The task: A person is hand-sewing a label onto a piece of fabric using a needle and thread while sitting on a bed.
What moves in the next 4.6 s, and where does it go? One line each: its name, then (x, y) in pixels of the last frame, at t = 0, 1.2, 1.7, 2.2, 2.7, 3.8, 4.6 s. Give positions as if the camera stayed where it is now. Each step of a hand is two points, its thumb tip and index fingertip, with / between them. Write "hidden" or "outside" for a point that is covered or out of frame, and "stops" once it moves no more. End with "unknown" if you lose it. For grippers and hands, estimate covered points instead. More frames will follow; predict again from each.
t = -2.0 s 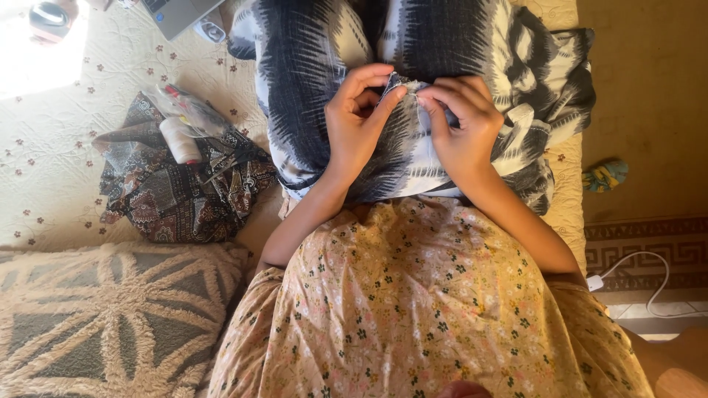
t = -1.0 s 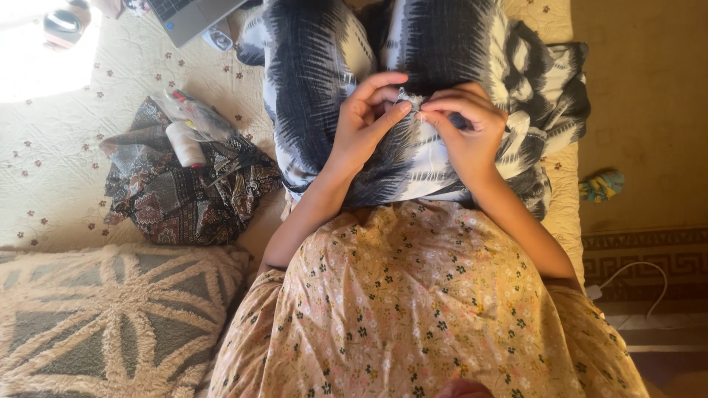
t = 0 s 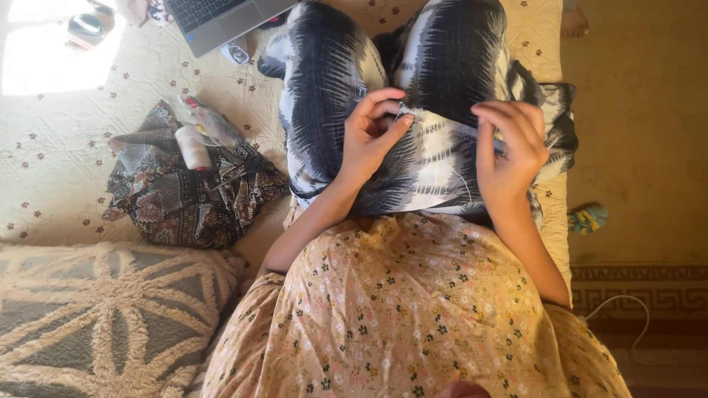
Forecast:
sewing needle with white thread: (473, 113) hidden (415, 116) (434, 158) (457, 149) (413, 114) (411, 111)
right hand: (474, 114)/(465, 112) (601, 143)/(604, 159) (420, 113)/(420, 116) (433, 158)/(436, 160) (457, 155)/(457, 156) (417, 118)/(419, 112) (418, 112)/(418, 110)

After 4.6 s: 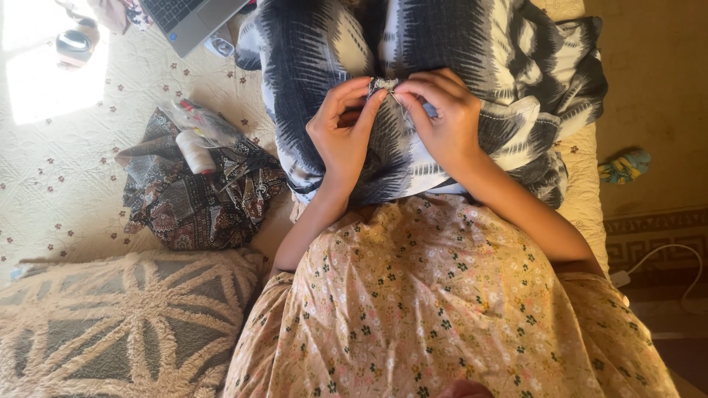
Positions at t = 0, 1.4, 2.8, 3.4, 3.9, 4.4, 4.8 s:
sewing needle with white thread: (391, 91) (399, 107) (394, 105) (398, 106) (402, 107) (398, 102) (443, 132)
left hand: (382, 94)/(366, 82) (390, 102)/(385, 81) (397, 106)/(384, 82) (377, 97)/(363, 80) (384, 102)/(371, 84) (386, 105)/(372, 87) (379, 102)/(368, 87)
right hand: (399, 91)/(398, 88) (401, 103)/(406, 101) (398, 106)/(397, 104) unknown

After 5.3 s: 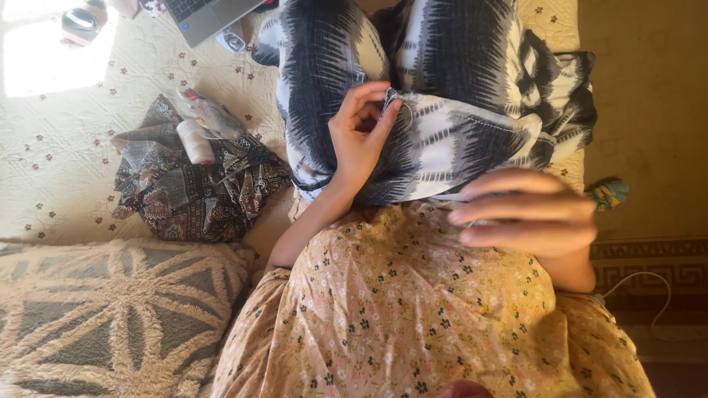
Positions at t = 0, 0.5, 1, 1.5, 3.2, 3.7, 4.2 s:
black and white patterned fabric: (429, 135) (411, 137) (410, 136) (409, 137) (432, 129) (415, 131) (410, 138)
sewing needle with white thread: (456, 221) (408, 102) (408, 100) (407, 100) hidden hidden (411, 99)
left hand: (397, 103)/(387, 89) (397, 100)/(385, 84) (399, 100)/(387, 84) (399, 99)/(386, 83) (396, 82)/(410, 76) (400, 93)/(397, 73) (397, 99)/(398, 86)
right hand: (467, 234)/(463, 227) (417, 102)/(417, 97) stops

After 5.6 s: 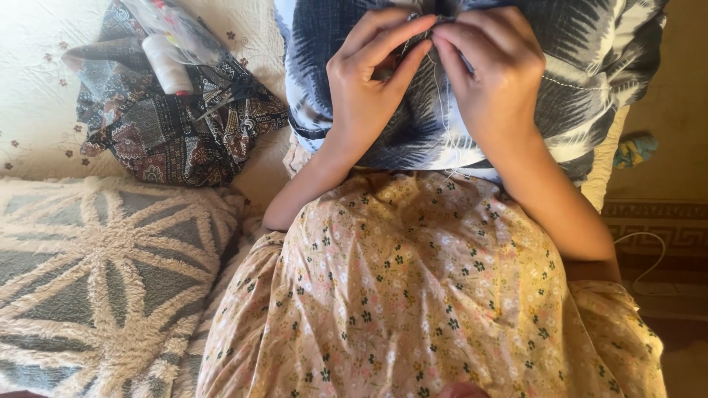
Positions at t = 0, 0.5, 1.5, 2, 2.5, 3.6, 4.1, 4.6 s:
black and white patterned fabric: (431, 97) (438, 96) (449, 99) (449, 99) (449, 100) (447, 112) (440, 92) (440, 93)
sewing needle with white thread: (428, 34) (433, 35) (442, 54) (441, 60) (450, 54) (441, 59) (541, 126) (660, 206)
left hand: (426, 39)/(432, 20) (424, 38)/(429, 19) (426, 53)/(425, 21) (428, 55)/(430, 23) (425, 53)/(419, 17) (437, 56)/(425, 27) (402, 40)/(413, 25) (404, 39)/(410, 23)
right hand: (436, 26)/(440, 31) (438, 27)/(442, 28) (441, 43)/(449, 48) (440, 49)/(452, 51) (452, 48)/(462, 45) (443, 59)/(446, 57) unknown

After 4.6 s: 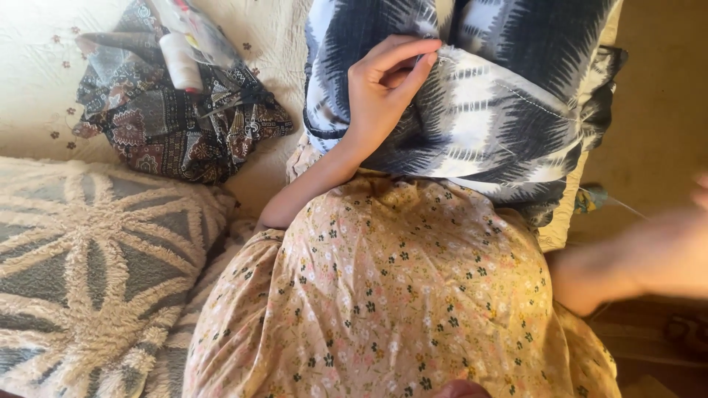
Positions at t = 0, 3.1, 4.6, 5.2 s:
sewing needle with white thread: (628, 208) (483, 209) (458, 48) (456, 45)
left hand: (431, 61)/(438, 49) (439, 51)/(441, 26) (449, 54)/(451, 32) (453, 52)/(453, 30)
right hand: (659, 144)/(630, 158) (675, 157)/(676, 162) (465, 45)/(462, 44) (466, 40)/(463, 42)

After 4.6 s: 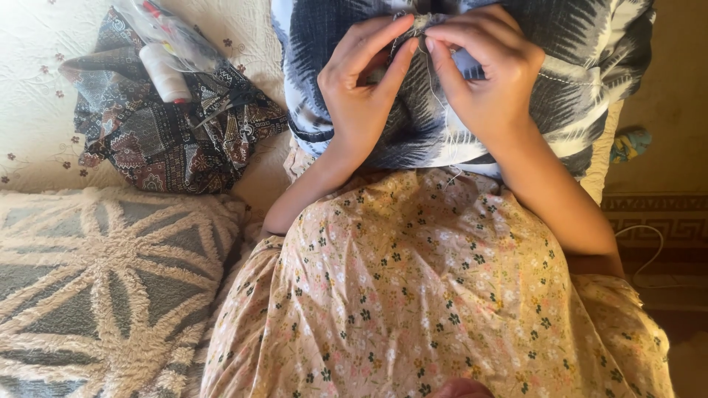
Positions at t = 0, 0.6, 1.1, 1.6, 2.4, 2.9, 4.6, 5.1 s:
black and white patterned fabric: (426, 97) (428, 96) (434, 95) (437, 99) (442, 101) (446, 101) (450, 94) (441, 107)
sewing needle with white thread: (423, 36) (420, 33) (424, 43) (426, 52) (435, 59) (441, 49) hidden (431, 70)
left hand: (414, 43)/(411, 20) (417, 43)/(411, 19) (412, 48)/(411, 25) (410, 54)/(412, 30) (422, 66)/(416, 32) (412, 56)/(401, 28) (412, 48)/(402, 29) (415, 56)/(404, 39)
right hand: (431, 31)/(426, 31) (431, 26)/(427, 28) (431, 34)/(432, 35) (428, 45)/(434, 44) (434, 49)/(447, 48) (441, 46)/(455, 36) unknown

